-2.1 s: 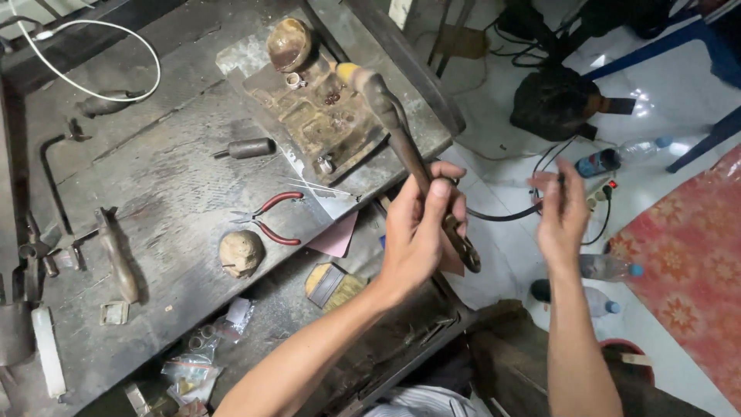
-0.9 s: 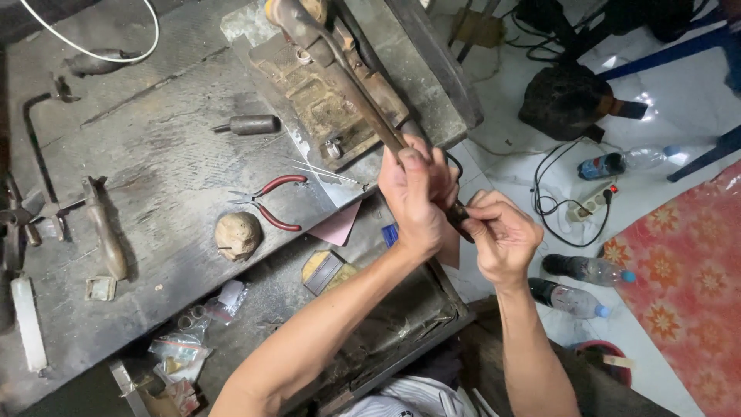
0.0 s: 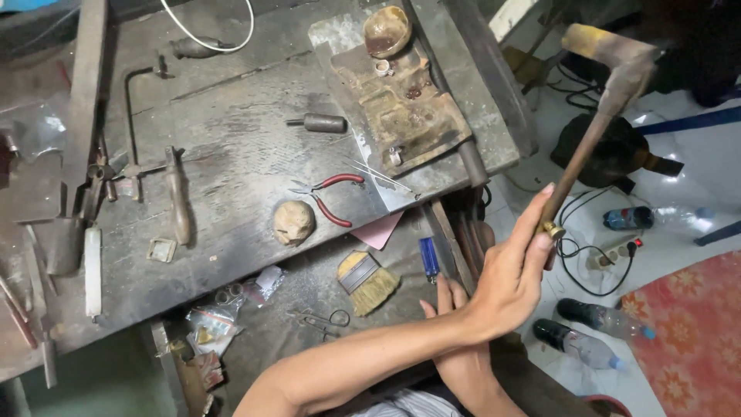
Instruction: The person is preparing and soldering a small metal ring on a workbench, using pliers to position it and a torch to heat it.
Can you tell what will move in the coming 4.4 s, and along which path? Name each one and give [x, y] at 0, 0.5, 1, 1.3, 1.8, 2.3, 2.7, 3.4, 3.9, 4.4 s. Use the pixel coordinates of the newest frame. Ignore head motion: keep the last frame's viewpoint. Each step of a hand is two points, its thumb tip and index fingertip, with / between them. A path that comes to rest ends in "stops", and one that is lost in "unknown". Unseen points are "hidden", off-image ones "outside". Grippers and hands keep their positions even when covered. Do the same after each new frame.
brass gas torch: [585, 151] [547, 154] [517, 163] [531, 198] [544, 212] [547, 218] [547, 216] [544, 216] [531, 211] [519, 210]
blue lighter: [428, 257] [424, 308] [597, 328] [558, 176] [504, 153] [500, 151] [500, 150] [492, 147] [479, 186] [411, 280]
left hand: [543, 237]/[545, 189] [519, 258]/[527, 231] [504, 258]/[511, 234] [510, 283]/[521, 265] [515, 295]/[523, 282] [517, 297]/[524, 286] [517, 295]/[527, 284] [514, 293]/[523, 283] [509, 293]/[513, 278] [512, 289]/[508, 269]
right hand: [427, 285]/[452, 269] [434, 346]/[445, 343] [606, 315]/[611, 339] [565, 187]/[559, 180] [491, 151]/[503, 166] [488, 151]/[496, 158] [491, 150]/[493, 156] [483, 148]/[486, 155] [469, 203]/[472, 176] [471, 243]/[460, 217]

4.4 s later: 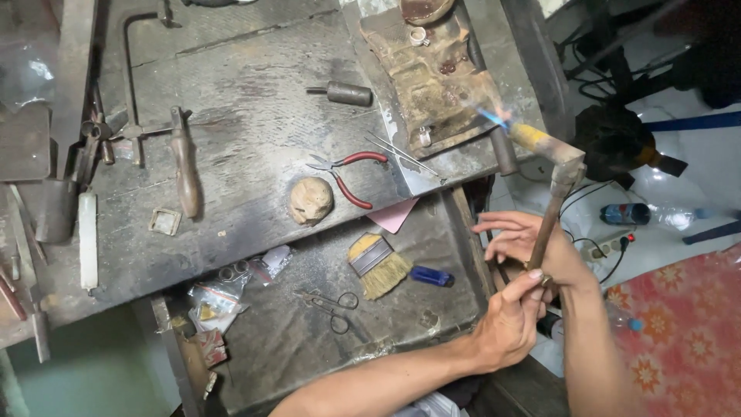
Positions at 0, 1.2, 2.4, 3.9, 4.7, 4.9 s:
brass gas torch: [551, 214] [525, 209] [515, 203] [507, 212] stops
red-handled pliers: [347, 176] [347, 176] [347, 176] [295, 138] [255, 102] [255, 102]
left hand: [536, 295]/[536, 275] [356, 298]/[364, 284] [292, 245]/[299, 224] [228, 133]/[241, 133] [298, 341]/[311, 285] [296, 311]/[331, 288]
right hand: [494, 243]/[482, 215] [552, 266]/[557, 258] [544, 263]/[550, 254] [537, 268]/[542, 263] [535, 272]/[536, 267] [533, 268]/[532, 265]

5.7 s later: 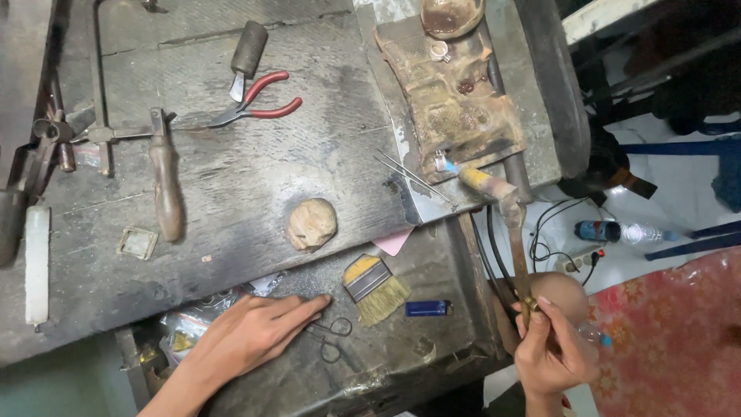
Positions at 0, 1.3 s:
thin metal tweezers: [416, 178] [397, 192]
left hand: [306, 318]/[323, 299] [411, 238]/[419, 219]

